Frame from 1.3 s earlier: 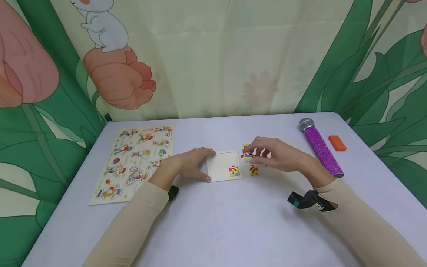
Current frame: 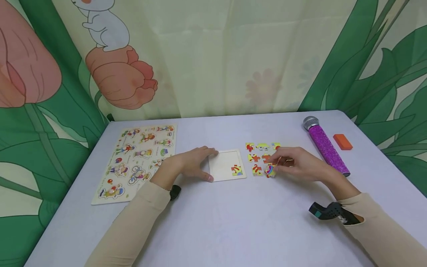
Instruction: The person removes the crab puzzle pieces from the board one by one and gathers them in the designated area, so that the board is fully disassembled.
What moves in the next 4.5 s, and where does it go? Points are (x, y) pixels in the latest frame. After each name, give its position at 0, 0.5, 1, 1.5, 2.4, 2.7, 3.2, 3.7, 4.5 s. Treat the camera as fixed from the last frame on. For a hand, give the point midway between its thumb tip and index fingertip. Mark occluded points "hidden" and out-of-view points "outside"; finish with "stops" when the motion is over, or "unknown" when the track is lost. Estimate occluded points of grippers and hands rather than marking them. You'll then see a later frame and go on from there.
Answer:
right hand: (275, 168) (279, 173) (278, 173) (278, 173) (261, 166) (248, 167) (238, 169) (236, 174) (232, 175)

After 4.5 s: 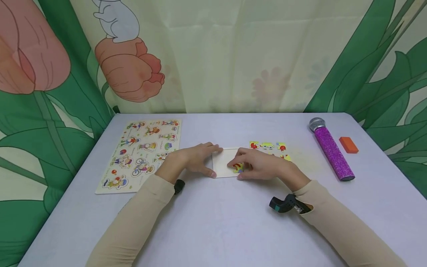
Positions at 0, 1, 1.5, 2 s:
yellow and red corner puzzle piece: (238, 167) (253, 158) (270, 156) (283, 159)
right hand: (235, 173) (253, 161) (270, 159) (283, 163)

